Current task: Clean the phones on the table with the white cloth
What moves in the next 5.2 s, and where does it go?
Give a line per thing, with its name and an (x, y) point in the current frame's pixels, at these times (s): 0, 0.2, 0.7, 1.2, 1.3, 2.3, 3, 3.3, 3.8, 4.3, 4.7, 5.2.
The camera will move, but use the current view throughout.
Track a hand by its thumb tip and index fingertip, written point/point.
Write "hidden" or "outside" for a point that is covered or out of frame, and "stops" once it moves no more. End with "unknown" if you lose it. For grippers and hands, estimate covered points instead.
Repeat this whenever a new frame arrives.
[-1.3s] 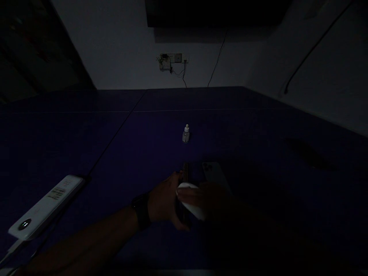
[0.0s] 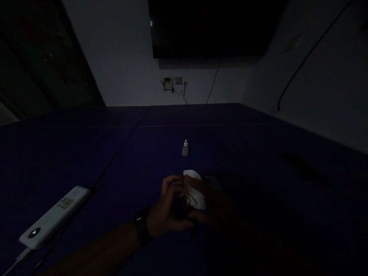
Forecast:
white cleaning cloth: (194, 189) (207, 184) (199, 197) (198, 196) (199, 217) (197, 186) (197, 189) (197, 191) (199, 197) (194, 198) (194, 207) (196, 203)
dark patterned phone case: (185, 200) (181, 198) (191, 209) (193, 208) (194, 201) (194, 206) (194, 206) (194, 207) (193, 210) (193, 212) stops
left hand: (193, 233)/(187, 189) (191, 222)/(185, 185) (197, 235)/(200, 197) (199, 236)/(202, 199) (199, 234)/(203, 199) (198, 238)/(201, 204) (198, 238)/(201, 204) (198, 238)/(201, 201) (199, 237)/(201, 200) (199, 237)/(202, 200) (198, 236)/(202, 202) (198, 237)/(202, 205)
right hand: (191, 213)/(189, 179) (206, 194)/(201, 169) (202, 216)/(191, 185) (203, 213)/(189, 194) (206, 224)/(189, 214) (204, 202)/(188, 184) (204, 202)/(193, 185) (204, 200)/(190, 189) (207, 207)/(197, 201) (204, 215)/(190, 205) (202, 224)/(188, 217) (200, 219)/(191, 210)

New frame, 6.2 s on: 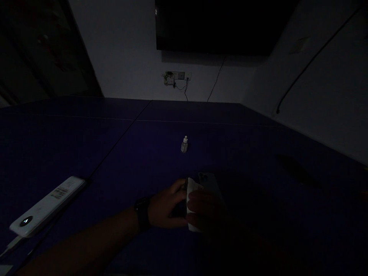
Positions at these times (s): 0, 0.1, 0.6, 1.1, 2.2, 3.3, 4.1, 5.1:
white cleaning cloth: (193, 203) (196, 205) (196, 187) (197, 201) (185, 205) (185, 211) (183, 201) (182, 194)
dark patterned phone case: (187, 202) (188, 202) (191, 202) (187, 205) (180, 201) (180, 201) (180, 203) (180, 205)
left hand: (193, 229)/(198, 202) (192, 229)/(198, 203) (194, 234)/(194, 197) (188, 221)/(191, 184) (183, 245)/(175, 171) (179, 246)/(176, 171) stops
right hand: (196, 227)/(186, 221) (191, 231)/(182, 229) (204, 198)/(193, 180) (206, 220)/(193, 202) (195, 217)/(182, 208) (195, 224)/(181, 214) (192, 215)/(179, 208) (191, 213)/(177, 203)

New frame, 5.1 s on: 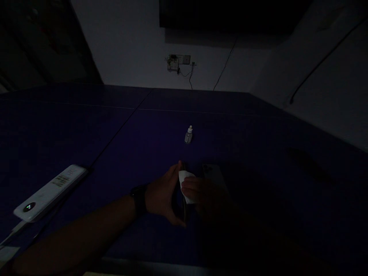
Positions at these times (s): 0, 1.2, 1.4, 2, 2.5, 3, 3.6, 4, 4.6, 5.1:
white cleaning cloth: (186, 186) (185, 167) (187, 172) (189, 199) (188, 217) (189, 204) (189, 216) (188, 194) stops
left hand: (181, 238)/(182, 161) (183, 234)/(189, 164) (183, 237)/(188, 162) (180, 240)/(184, 163) stops
right hand: (196, 206)/(182, 195) (193, 180)/(180, 168) (194, 176)/(181, 163) (194, 208)/(181, 204) (193, 236)/(182, 228) (197, 223)/(184, 210) (193, 232)/(186, 228) (193, 202)/(183, 197) (194, 203)/(184, 196) (195, 201)/(182, 193)

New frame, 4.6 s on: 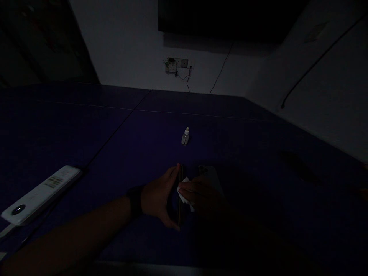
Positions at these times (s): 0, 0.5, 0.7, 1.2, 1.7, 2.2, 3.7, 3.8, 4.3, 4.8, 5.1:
white cleaning cloth: (185, 193) (184, 193) (187, 204) (187, 211) (186, 203) (184, 207) (188, 198) (187, 205) (186, 208) (205, 196) (204, 183)
dark patterned phone case: (180, 197) (180, 197) (181, 195) (181, 195) (181, 193) (181, 193) (184, 201) (185, 201) (183, 193) (185, 202) (192, 201)
left hand: (175, 241)/(179, 164) (175, 242)/(179, 164) (174, 241)/(179, 164) (175, 240)/(179, 163) (174, 240)/(179, 164) (174, 241)/(179, 164) (174, 244)/(181, 167) (177, 244)/(183, 170) (190, 236)/(189, 180) (195, 236)/(192, 176) (196, 234)/(194, 177)
right hand: (190, 203)/(179, 196) (190, 202)/(178, 193) (189, 217)/(181, 211) (186, 226)/(182, 226) (189, 216)/(180, 212) (189, 218)/(179, 212) (194, 205)/(180, 197) (196, 213)/(182, 206) (198, 219)/(183, 215) (202, 210)/(193, 197) (201, 198)/(192, 183)

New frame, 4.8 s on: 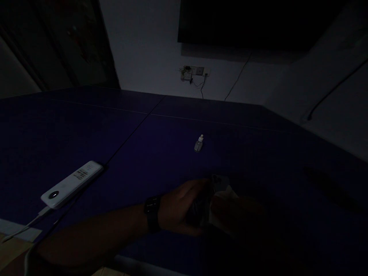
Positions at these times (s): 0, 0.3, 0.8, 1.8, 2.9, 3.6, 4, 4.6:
white cleaning cloth: (220, 207) (220, 193) (219, 198) (213, 192) (210, 204) (210, 205) (207, 194) (217, 197)
left hand: (208, 246)/(209, 184) (209, 245)/(210, 185) (206, 246)/(206, 184) (202, 244)/(202, 185) (201, 241)/(201, 183) (200, 241)/(200, 185) (201, 242)/(203, 184) (200, 239)/(200, 181)
right hand: (216, 221)/(207, 206) (216, 209)/(207, 192) (210, 212)/(205, 200) (219, 210)/(206, 196) (213, 221)/(203, 214) (216, 226)/(205, 216) (215, 210)/(205, 190) (220, 191)/(207, 181)

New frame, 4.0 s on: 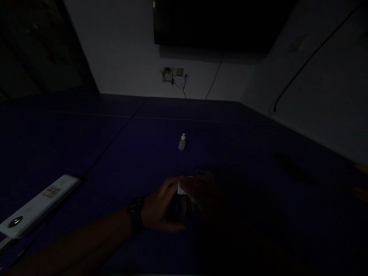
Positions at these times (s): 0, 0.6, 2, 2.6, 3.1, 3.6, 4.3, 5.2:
white cleaning cloth: (186, 191) (198, 192) (253, 168) (244, 164) hidden hidden (174, 180) (172, 190)
dark patterned phone case: (182, 205) (185, 202) (161, 178) (168, 183) (165, 182) (163, 181) (169, 190) (168, 190)
left hand: (186, 238)/(183, 181) (185, 236)/(181, 179) (155, 188)/(174, 192) (174, 208)/(191, 199) (160, 219)/(163, 188) (155, 212)/(160, 159) (161, 223)/(163, 164) (163, 222)/(164, 163)
right hand: (194, 205)/(182, 187) (201, 185)/(188, 178) (257, 167)/(242, 161) (244, 161)/(242, 160) unknown

